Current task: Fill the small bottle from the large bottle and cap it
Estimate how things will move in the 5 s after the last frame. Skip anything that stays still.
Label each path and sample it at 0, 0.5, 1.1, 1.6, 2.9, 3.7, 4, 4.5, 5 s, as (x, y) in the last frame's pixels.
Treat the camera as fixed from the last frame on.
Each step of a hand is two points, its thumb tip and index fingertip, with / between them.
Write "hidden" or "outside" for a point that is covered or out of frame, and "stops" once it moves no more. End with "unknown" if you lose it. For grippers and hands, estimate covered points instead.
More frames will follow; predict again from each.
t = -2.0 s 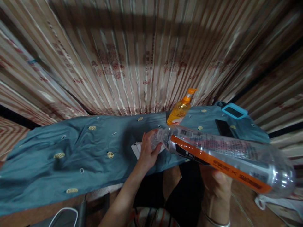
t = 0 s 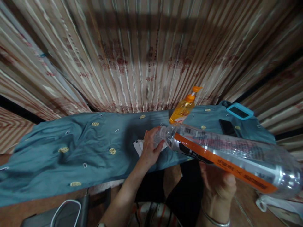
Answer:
right hand: (229, 171)/(219, 153) (231, 169)/(224, 150) (235, 168)/(227, 148) (235, 165)/(226, 146) (232, 168)/(229, 147) (236, 168)/(230, 145) (235, 168)/(226, 149) (236, 166)/(227, 148) (236, 166)/(229, 149)

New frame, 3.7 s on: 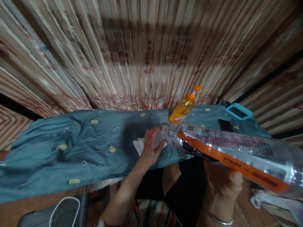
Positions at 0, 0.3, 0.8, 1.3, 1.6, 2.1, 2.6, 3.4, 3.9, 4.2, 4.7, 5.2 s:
right hand: (236, 168)/(231, 145) (235, 168)/(227, 149) (236, 166)/(228, 148) (237, 166)/(230, 149) (234, 164)/(225, 146) (236, 164)/(225, 145) (240, 167)/(224, 146) (237, 165)/(224, 145) (238, 160)/(230, 140) (239, 162)/(228, 140) (238, 162)/(229, 141) (240, 166)/(226, 143)

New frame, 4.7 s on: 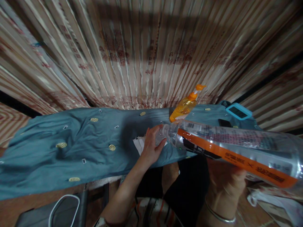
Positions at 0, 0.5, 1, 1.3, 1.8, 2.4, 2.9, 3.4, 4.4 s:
right hand: (240, 162)/(232, 141) (243, 165)/(228, 143) (228, 158)/(231, 138) (229, 158)/(233, 139) (230, 157)/(231, 140) (232, 158)/(227, 140) (229, 159)/(228, 144) (229, 159)/(229, 142) (224, 155)/(231, 140)

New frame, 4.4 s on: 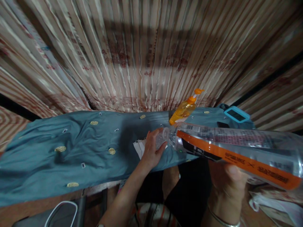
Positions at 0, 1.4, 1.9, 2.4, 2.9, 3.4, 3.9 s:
right hand: (225, 159)/(231, 144) (225, 159)/(230, 144) (223, 158)/(230, 143) (225, 156)/(230, 145) (224, 157)/(229, 147) (223, 156)/(228, 151) (222, 155)/(229, 146)

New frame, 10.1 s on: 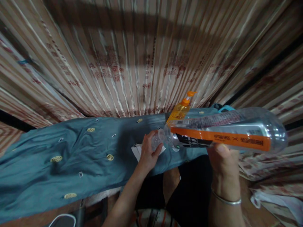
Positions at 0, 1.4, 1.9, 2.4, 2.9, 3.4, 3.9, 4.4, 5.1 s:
large clear plastic bottle with orange label: (227, 131) (174, 191) (112, 189) (107, 143) stops
small black bottle cap: hidden (178, 140) (178, 140) (178, 140) (178, 140) (178, 139) (163, 133) (157, 135) (157, 135)
left hand: (162, 144)/(156, 133) (149, 170)/(145, 153) unknown
right hand: (218, 138)/(211, 133) (185, 175)/(167, 176) (123, 168)/(112, 174) (135, 179)/(129, 182) (183, 156)/(182, 152) (174, 140)/(176, 135) (162, 138)/(158, 130) (154, 141)/(156, 136) (156, 141)/(155, 133)

